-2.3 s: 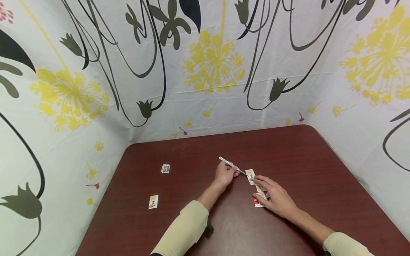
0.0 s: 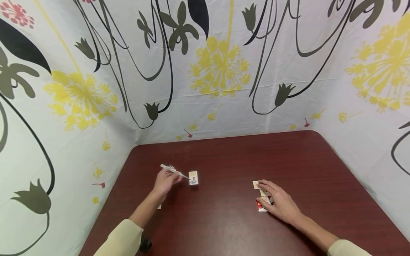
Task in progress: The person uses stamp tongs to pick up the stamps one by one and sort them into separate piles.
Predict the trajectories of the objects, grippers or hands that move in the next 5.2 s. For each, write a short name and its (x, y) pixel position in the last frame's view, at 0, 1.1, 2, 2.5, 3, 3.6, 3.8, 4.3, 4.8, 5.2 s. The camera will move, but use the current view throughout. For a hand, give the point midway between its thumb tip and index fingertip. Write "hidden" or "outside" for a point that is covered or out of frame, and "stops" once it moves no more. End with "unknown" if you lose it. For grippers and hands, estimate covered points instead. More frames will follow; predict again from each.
metal stamp tongs: (175, 172) (137, 195) (216, 174) (237, 174) (240, 174) (236, 170) (236, 169) (239, 171) (238, 169) (237, 168)
cream portrait stamp: (193, 178) (159, 206) stops
cream portrait stamp: (256, 185) (256, 185) (256, 185) (256, 185) (256, 185) (256, 180) (257, 179) (257, 179) (257, 178) (255, 175)
left hand: (181, 172) (142, 194) (221, 174) (242, 173) (245, 173) (242, 170) (242, 168) (245, 171) (244, 169) (241, 167)

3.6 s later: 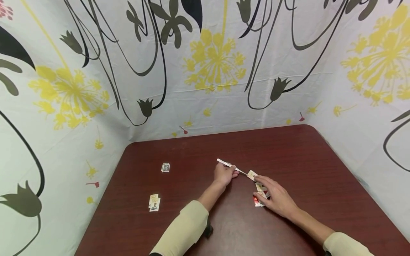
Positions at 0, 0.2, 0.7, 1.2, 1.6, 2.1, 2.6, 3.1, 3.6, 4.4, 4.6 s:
metal stamp tongs: (232, 166) (232, 166) (236, 167) (235, 166) (233, 164) (212, 162) (186, 169) (159, 180) (139, 189) (153, 173) (175, 171)
cream portrait stamp: (252, 176) (253, 175) (253, 175) (254, 174) (251, 171) (230, 167) (203, 175) (177, 189) (159, 200) (154, 202) (154, 202)
left hand: (238, 166) (238, 165) (241, 167) (240, 165) (238, 163) (216, 160) (190, 168) (164, 180) (148, 193) (159, 174) (180, 170)

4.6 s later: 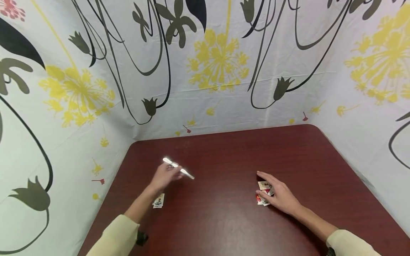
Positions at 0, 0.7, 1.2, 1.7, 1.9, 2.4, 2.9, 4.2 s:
metal stamp tongs: (179, 169) (235, 172) (241, 171) (238, 167) (238, 167) (235, 163) (237, 165) (207, 161)
cream portrait stamp: (264, 186) (264, 185) (260, 181) (257, 175) (257, 175) (255, 173) (255, 173) (226, 166)
left hand: (184, 168) (240, 171) (247, 170) (244, 166) (244, 166) (241, 162) (243, 164) (212, 159)
right hand: (261, 183) (270, 189) (266, 191) (263, 183) (262, 184) (261, 186) (261, 186) (260, 194)

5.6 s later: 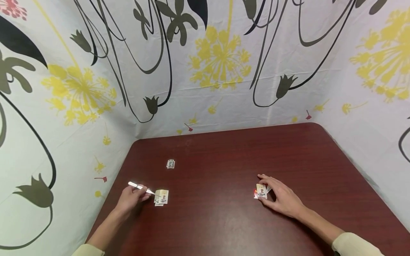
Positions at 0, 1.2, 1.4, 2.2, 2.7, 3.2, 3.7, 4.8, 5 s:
metal stamp tongs: (142, 188) (223, 173) (237, 173) (240, 173) (242, 174) (241, 173) (243, 174) (240, 172) (239, 171)
left hand: (149, 188) (226, 170) (240, 170) (244, 171) (246, 172) (245, 170) (247, 172) (245, 171) (243, 169)
right hand: (263, 192) (263, 192) (263, 191) (265, 194) (268, 200) stops

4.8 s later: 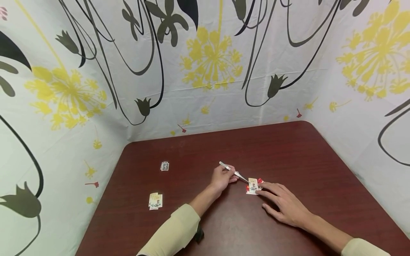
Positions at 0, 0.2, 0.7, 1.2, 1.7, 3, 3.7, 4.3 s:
metal stamp tongs: (234, 171) (233, 171) (212, 165) (171, 172) (147, 186) (180, 173) (227, 174) (230, 175)
cream portrait stamp: (253, 185) (253, 183) (233, 175) (191, 180) (167, 194) hidden (158, 200) (158, 200)
left hand: (239, 170) (237, 168) (216, 164) (175, 171) (150, 183) (185, 171) (231, 171) (235, 173)

